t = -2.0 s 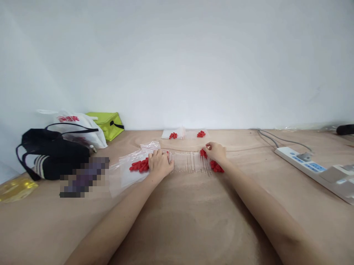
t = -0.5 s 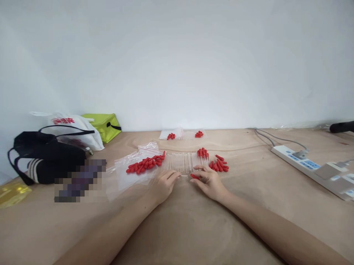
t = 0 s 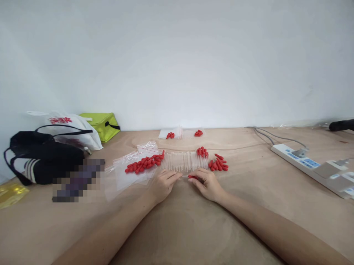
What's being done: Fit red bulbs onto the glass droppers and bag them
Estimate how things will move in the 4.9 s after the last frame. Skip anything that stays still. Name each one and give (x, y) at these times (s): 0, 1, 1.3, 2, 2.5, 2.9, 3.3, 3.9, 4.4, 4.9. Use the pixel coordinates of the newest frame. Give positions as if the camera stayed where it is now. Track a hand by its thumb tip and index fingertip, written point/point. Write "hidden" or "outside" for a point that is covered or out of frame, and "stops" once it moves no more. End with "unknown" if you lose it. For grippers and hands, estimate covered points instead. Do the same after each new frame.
glass dropper tube: (183, 176) (183, 181) (183, 179) (206, 159) hidden hidden hidden hidden hidden hidden
red rubber bulb: (192, 177) (191, 181) (190, 179) (206, 145) hidden hidden hidden hidden hidden hidden
glass dropper tube: hidden hidden hidden hidden hidden hidden (171, 157) (180, 174) (182, 176) (182, 178)
red rubber bulb: hidden hidden hidden hidden hidden hidden (219, 157) (194, 170) (191, 176) (191, 177)
left hand: (176, 178)/(183, 176) (177, 182)/(185, 183) (179, 180)/(187, 181) (165, 165)/(164, 162) (167, 161)/(165, 160) (169, 158)/(166, 158) (170, 157)/(166, 158) (177, 176)/(178, 176) (178, 177)/(180, 178) (179, 180)/(182, 181)
right hand: (191, 180)/(188, 180) (187, 184)/(187, 184) (187, 182)/(185, 183) (204, 146)/(204, 141) (209, 158)/(213, 158) (213, 168)/(216, 166) (215, 161)/(217, 163) (193, 173)/(194, 170) (191, 178)/(186, 177) (189, 180)/(187, 181)

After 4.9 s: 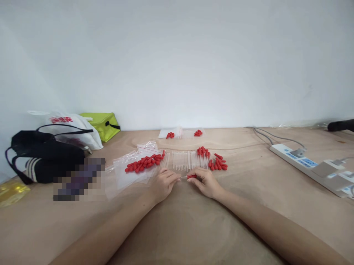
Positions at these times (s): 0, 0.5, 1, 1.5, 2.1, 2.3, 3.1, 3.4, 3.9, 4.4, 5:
glass dropper tube: (182, 177) (183, 180) (184, 175) (220, 160) (212, 160) hidden hidden hidden hidden hidden hidden
red rubber bulb: (191, 177) (191, 180) (193, 171) (218, 147) (213, 149) hidden hidden hidden hidden hidden hidden
glass dropper tube: hidden hidden hidden hidden (171, 154) (173, 156) (174, 171) (175, 171) (178, 174) (179, 174) (183, 175)
red rubber bulb: hidden hidden hidden hidden hidden hidden (222, 157) (198, 166) (189, 173) stops
left hand: (179, 179)/(182, 180) (179, 180)/(181, 184) (183, 180)/(185, 179) (173, 159)/(169, 161) (171, 156)/(168, 158) (170, 162)/(169, 165) (168, 173)/(170, 175) (168, 173)/(173, 173) (170, 176)/(176, 175) (170, 174)/(175, 176) (178, 177)/(181, 176)
right hand: (189, 179)/(187, 180) (188, 183)/(186, 182) (190, 175)/(186, 174) (214, 140)/(214, 143) (212, 147)/(214, 149) (213, 154)/(217, 156) (221, 160)/(220, 160) (201, 170)/(199, 168) (191, 177)/(189, 175) (193, 177)/(185, 173) (189, 178)/(185, 174)

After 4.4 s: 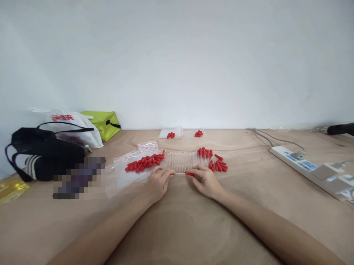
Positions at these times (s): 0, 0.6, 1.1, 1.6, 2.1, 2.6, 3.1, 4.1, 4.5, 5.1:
glass dropper tube: (179, 174) (183, 175) (184, 178) (183, 182) (191, 169) (210, 161) hidden hidden hidden hidden
red rubber bulb: (190, 174) (191, 175) (192, 178) (191, 181) (202, 156) (210, 148) hidden hidden hidden hidden
glass dropper tube: hidden hidden hidden hidden hidden hidden hidden hidden (170, 157) (176, 168)
red rubber bulb: hidden hidden hidden hidden hidden hidden (214, 165) (202, 177) (199, 182) (199, 174)
left hand: (171, 174)/(176, 176) (178, 177)/(181, 176) (181, 178)/(182, 180) (182, 181)/(181, 185) (180, 176)/(183, 172) (174, 164)/(173, 162) (174, 164)/(171, 165) (171, 161)/(170, 161) (173, 161)/(171, 162) (173, 168)/(173, 170)
right hand: (193, 177)/(185, 174) (189, 178)/(185, 175) (190, 180)/(187, 180) (187, 184)/(185, 184) (199, 155)/(197, 156) (206, 149)/(208, 147) (211, 167)/(211, 167) (207, 183)/(206, 183) (194, 185)/(200, 184) (198, 176)/(196, 175)

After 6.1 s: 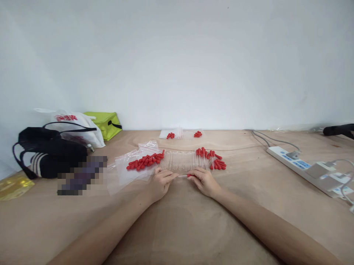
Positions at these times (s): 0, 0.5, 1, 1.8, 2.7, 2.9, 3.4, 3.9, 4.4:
glass dropper tube: (182, 176) (183, 180) (183, 182) (212, 158) hidden hidden hidden hidden hidden
red rubber bulb: (190, 175) (193, 181) (192, 183) (213, 146) hidden hidden hidden hidden hidden
glass dropper tube: hidden hidden hidden hidden hidden hidden (172, 154) (173, 173) (181, 175)
red rubber bulb: hidden hidden hidden hidden (220, 154) (210, 148) (197, 172) (196, 174) (192, 176)
left hand: (172, 178)/(180, 177) (175, 181)/(181, 182) (178, 182)/(183, 184) (177, 169)/(176, 164) (174, 163)/(170, 161) (172, 162)/(170, 161) (171, 157)/(170, 160) (170, 174)/(173, 175) (172, 175)/(177, 176)
right hand: (190, 177)/(186, 177) (189, 184)/(188, 184) (188, 186)/(187, 185) (210, 141)/(211, 143) (218, 154)/(222, 157) (212, 150)/(213, 152) (198, 174)/(196, 172) (194, 178)/(196, 170) (190, 180)/(189, 176)

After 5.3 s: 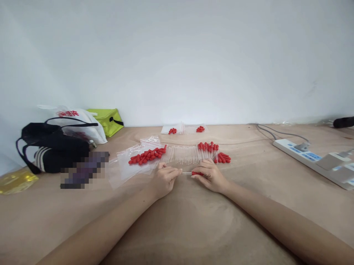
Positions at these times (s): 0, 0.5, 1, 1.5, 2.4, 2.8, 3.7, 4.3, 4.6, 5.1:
glass dropper tube: (186, 173) (186, 176) (187, 167) (214, 154) hidden hidden hidden hidden hidden hidden
red rubber bulb: (196, 174) (195, 176) (199, 159) (215, 141) hidden hidden hidden hidden hidden hidden
glass dropper tube: hidden hidden hidden hidden hidden (175, 153) (181, 170) (183, 171) (184, 173) (184, 175)
red rubber bulb: hidden hidden hidden hidden (225, 145) (216, 144) (191, 170) (191, 171) (191, 172) (191, 175)
left hand: (176, 174)/(184, 174) (182, 176)/(184, 178) (186, 174)/(187, 171) (181, 169)/(181, 167) (172, 154)/(170, 156) (177, 153)/(172, 154) (174, 170)/(179, 170) (177, 173)/(183, 172) (177, 174)/(183, 174) (180, 176)/(183, 176)
right hand: (193, 177)/(192, 176) (191, 179)/(191, 178) (193, 162)/(192, 158) (212, 142)/(213, 137) (223, 144)/(228, 149) (214, 145)/(212, 142) (191, 173)/(186, 172) (191, 174)/(185, 173) (191, 175)/(185, 174) (187, 178)/(188, 177)

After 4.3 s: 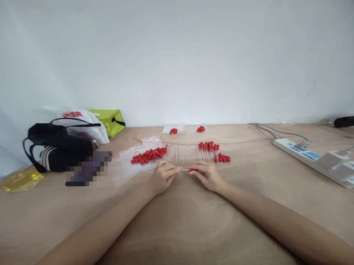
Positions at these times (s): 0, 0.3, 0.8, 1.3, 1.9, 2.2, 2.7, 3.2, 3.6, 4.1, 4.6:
glass dropper tube: (184, 170) (185, 172) (184, 174) (184, 172) (211, 149) (209, 152) hidden hidden hidden hidden hidden
red rubber bulb: (192, 170) (192, 171) (192, 174) (193, 169) (213, 137) (211, 140) hidden hidden hidden hidden hidden
red rubber bulb: hidden hidden hidden hidden hidden hidden hidden (222, 156) (214, 145) (195, 167) (194, 167)
left hand: (178, 172)/(183, 171) (178, 173)/(184, 173) (181, 174)/(184, 175) (182, 173)/(185, 171) (177, 170)/(178, 162) (177, 171)/(178, 165) (178, 170)/(178, 166) (177, 168)/(176, 165) (177, 155)/(175, 155) stops
right hand: (192, 173)/(186, 172) (191, 173)/(186, 173) (188, 177)/(188, 176) (188, 173)/(187, 169) (210, 133)/(212, 134) (205, 141)/(208, 141) (220, 150)/(226, 154) (220, 154)/(225, 157) (211, 145)/(212, 149) (193, 168)/(192, 162) (192, 169)/(192, 169)

